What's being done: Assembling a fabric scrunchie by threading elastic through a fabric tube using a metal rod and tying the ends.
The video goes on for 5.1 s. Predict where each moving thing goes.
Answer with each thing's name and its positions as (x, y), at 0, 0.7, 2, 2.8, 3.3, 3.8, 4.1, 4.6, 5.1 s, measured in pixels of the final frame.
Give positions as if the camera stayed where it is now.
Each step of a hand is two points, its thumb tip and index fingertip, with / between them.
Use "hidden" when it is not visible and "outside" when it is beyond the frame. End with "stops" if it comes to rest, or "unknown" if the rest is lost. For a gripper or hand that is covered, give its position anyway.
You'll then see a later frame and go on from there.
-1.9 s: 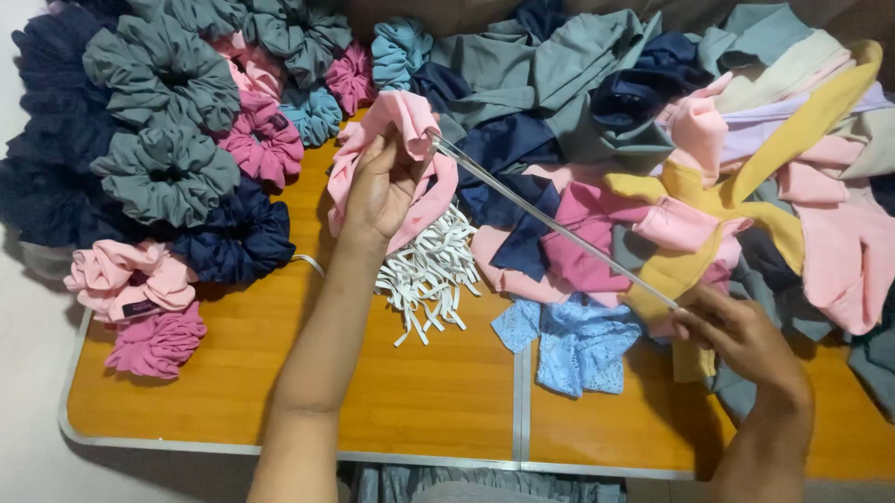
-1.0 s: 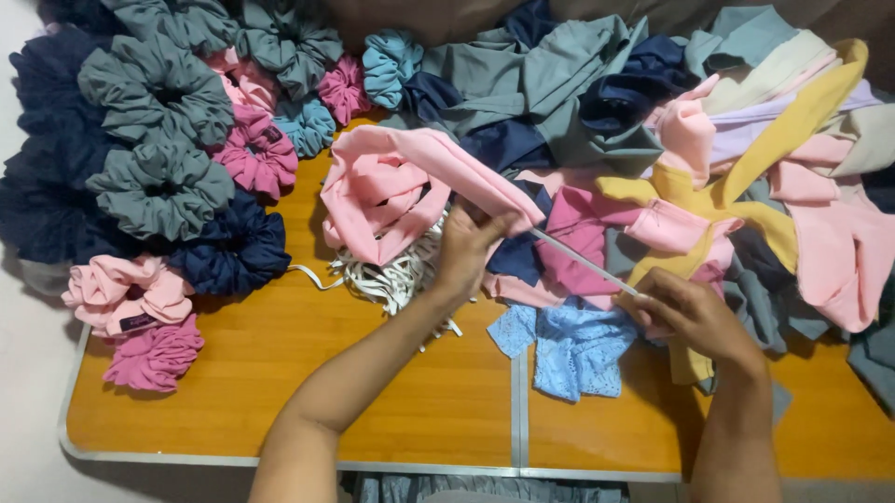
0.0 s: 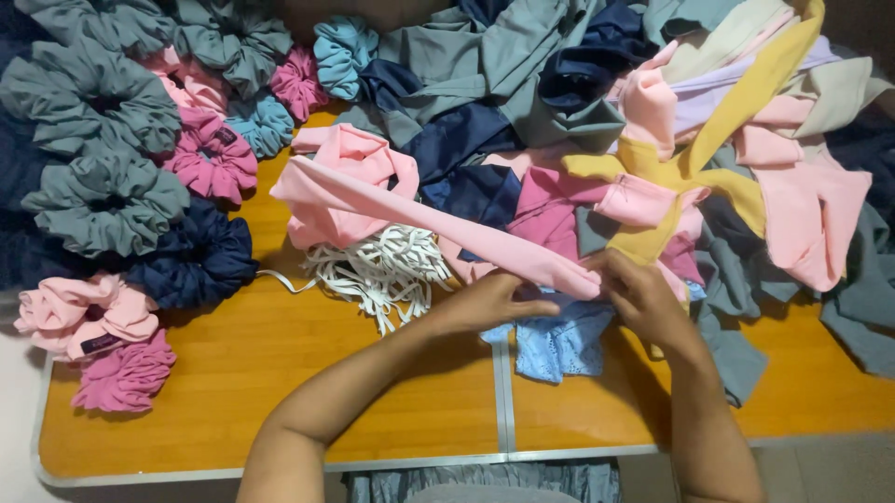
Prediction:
light pink fabric tube: (406, 210) (459, 224) (490, 244) (496, 241) (500, 199) (546, 242) (486, 226) (536, 231) (507, 216)
left hand: (563, 311)/(551, 301) (390, 204)/(375, 204) (488, 238)/(471, 233) (422, 215)/(391, 207) (610, 282)/(602, 219) (450, 203)/(408, 193) (574, 241)/(561, 241) (467, 179)/(461, 119) (569, 229)/(571, 226)
right hand: (602, 288)/(577, 260) (647, 278)/(630, 274) (644, 287)/(638, 287) (655, 283)/(652, 281) (665, 278)/(652, 259) (670, 282)/(659, 259) (644, 278)/(642, 281) (661, 277)/(656, 275) (652, 274)/(647, 248)

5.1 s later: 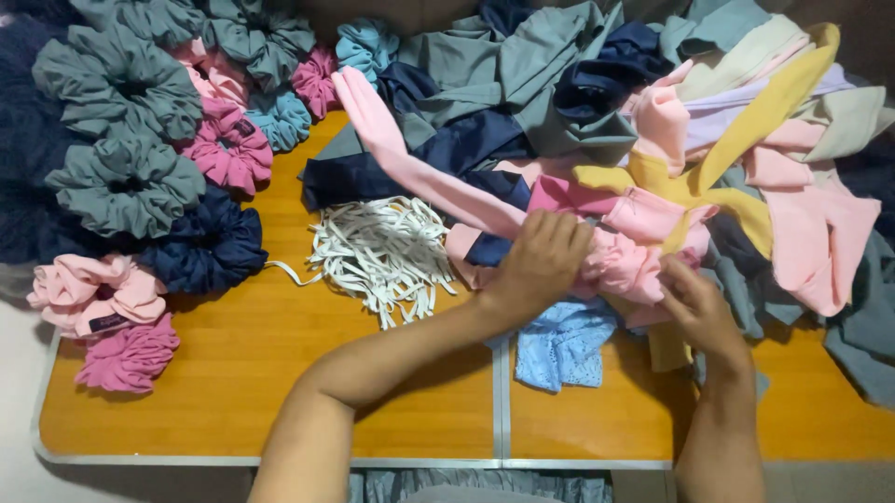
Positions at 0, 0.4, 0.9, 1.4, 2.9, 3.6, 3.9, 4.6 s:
light pink fabric tube: (517, 224) (558, 237) (591, 247) (574, 250) (547, 239) stops
white elastic strip: hidden hidden (403, 154) (392, 161) (409, 171) (411, 166) (412, 164) (412, 173)
left hand: (579, 238)/(581, 236) (450, 169)/(417, 138) (557, 242)/(571, 220) (515, 213)/(481, 198) (390, 152)/(409, 147) (397, 162)/(401, 152) (396, 161)/(402, 147) (400, 161)/(392, 162)
right hand: (659, 290)/(655, 263) (668, 286)/(655, 278) (654, 285)/(646, 272) (652, 286)/(643, 279) (624, 279)/(619, 275) stops

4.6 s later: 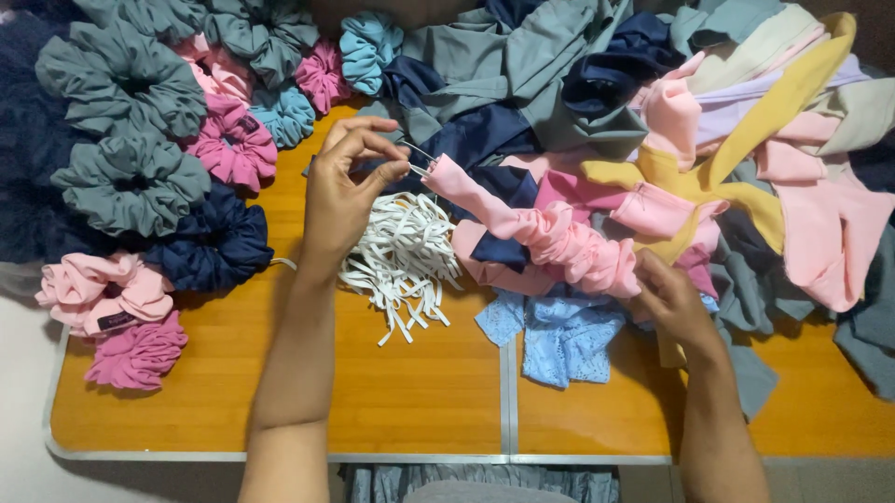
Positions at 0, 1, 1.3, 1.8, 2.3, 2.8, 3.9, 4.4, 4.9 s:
light pink fabric tube: (548, 235) (541, 232) (545, 234) (548, 231) (544, 228) (544, 220) (518, 215) (515, 223) (497, 201)
thin metal threading rod: (418, 149) (416, 152) (420, 148) (439, 161) (430, 151) (426, 133) hidden hidden (672, 261)
white elastic strip: (417, 169) (414, 157) (428, 164) (446, 175) (434, 169) (419, 156) (459, 180) hidden hidden
left hand: (405, 158)/(397, 158) (393, 140)/(394, 142) (413, 152)/(414, 153) (431, 161)/(426, 158) (433, 159)/(421, 149) (416, 153)/(415, 154) (457, 170)/(451, 177) (439, 184)/(430, 183) (423, 190)/(417, 186)
right hand: (628, 280)/(625, 274) (624, 280)/(621, 276) (619, 279)/(619, 275) (616, 274)/(617, 266) (615, 274)/(614, 268) (614, 275)/(615, 269) (572, 255)/(569, 244) (584, 253)/(579, 245) (580, 237)/(569, 227)

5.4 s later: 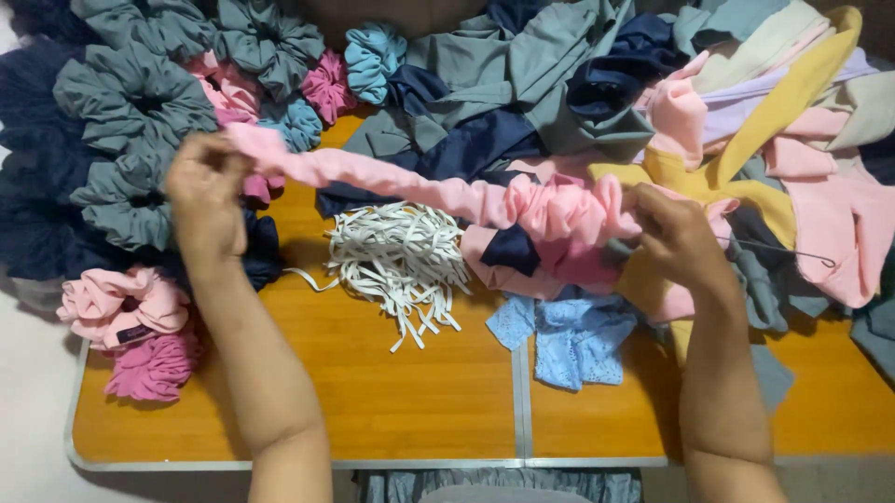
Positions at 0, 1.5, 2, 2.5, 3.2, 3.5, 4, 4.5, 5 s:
light pink fabric tube: (468, 198) (526, 209) (530, 245) (504, 223) (507, 216) (534, 236) (525, 228) (527, 268) (477, 248)
thin metal threading rod: (762, 247) (827, 236) (775, 249) (779, 231) (783, 225) (753, 226) (758, 245) (763, 266) (719, 291)
left hand: (250, 149)/(231, 150) (369, 228)/(369, 224) (482, 279)/(482, 273) (382, 229)/(390, 225) (393, 233)/(391, 227) (491, 273)/(493, 266) (456, 243)/(451, 239) (501, 286)/(499, 276) (451, 237)/(450, 238)
right hand: (653, 229)/(633, 224) (670, 228)/(659, 214) (615, 253)/(599, 231) (659, 234)/(647, 232) (647, 224)/(632, 209) (608, 241)/(609, 224) (624, 239)/(612, 222) (588, 252)/(565, 234) (548, 252)/(538, 250)

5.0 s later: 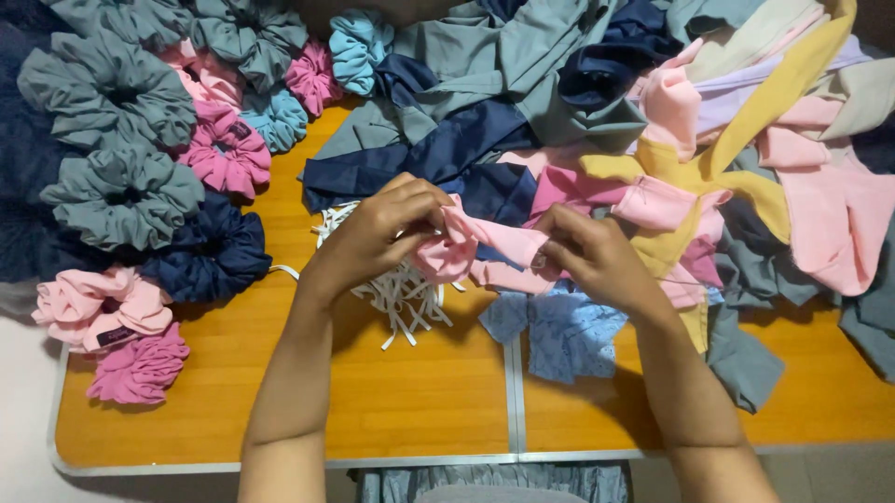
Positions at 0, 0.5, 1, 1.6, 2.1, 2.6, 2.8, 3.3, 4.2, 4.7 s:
light pink fabric tube: (468, 245) (491, 252) (488, 245) (490, 257) (493, 249) (496, 259) (500, 259) (456, 247) (458, 227) (458, 233)
thin metal threading rod: (713, 286) (709, 314) (705, 342) stops
white elastic strip: hidden hidden hidden (499, 212) (493, 201) (503, 224) (491, 221) (447, 168) (440, 170) (454, 174)
left hand: (441, 233)/(440, 234) (485, 254)/(483, 250) (477, 249)/(477, 248) (488, 246)/(487, 240) (492, 237)/(489, 239) (484, 233)/(474, 241) (484, 234)/(480, 235) (459, 208)/(452, 209) (459, 204)/(450, 205) (471, 211)/(464, 208)
right hand: (541, 247)/(530, 246) (524, 237)/(511, 224) (511, 212)/(497, 208) (513, 210)/(512, 197) (515, 197)/(513, 190) (496, 248)/(486, 209) (503, 212)/(494, 201) (462, 231)/(473, 221) (461, 226)/(469, 206) (467, 218)/(480, 213)

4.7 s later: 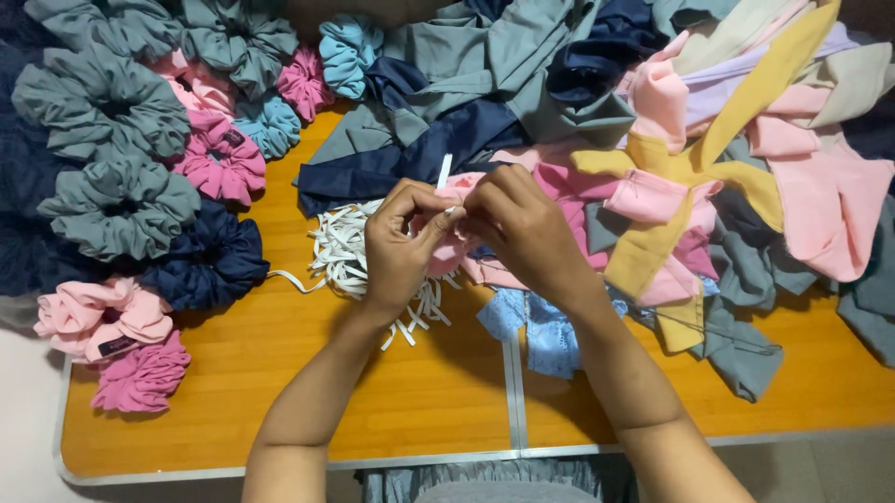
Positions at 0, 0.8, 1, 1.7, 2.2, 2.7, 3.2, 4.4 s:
light pink fabric tube: (452, 231) (461, 231) (461, 244) (475, 248) (477, 252) (471, 266) (469, 271) (485, 285)
white elastic strip: (445, 172) (442, 169) (456, 174) (474, 188) (476, 196) (473, 199) (465, 206) (516, 209)
left hand: (463, 208)/(457, 205) (442, 203)/(449, 196) (464, 209)/(459, 198) (473, 216)/(468, 210) (474, 219)/(469, 219) (471, 214)/(464, 219) (471, 250)/(458, 202) (499, 242)/(499, 248)
right hand: (460, 215)/(472, 210) (472, 205)/(468, 197) (463, 205)/(463, 200) (477, 199)/(483, 185) (475, 202)/(468, 178) (467, 196)/(461, 190) (467, 204)/(460, 199) (550, 158)/(545, 160)

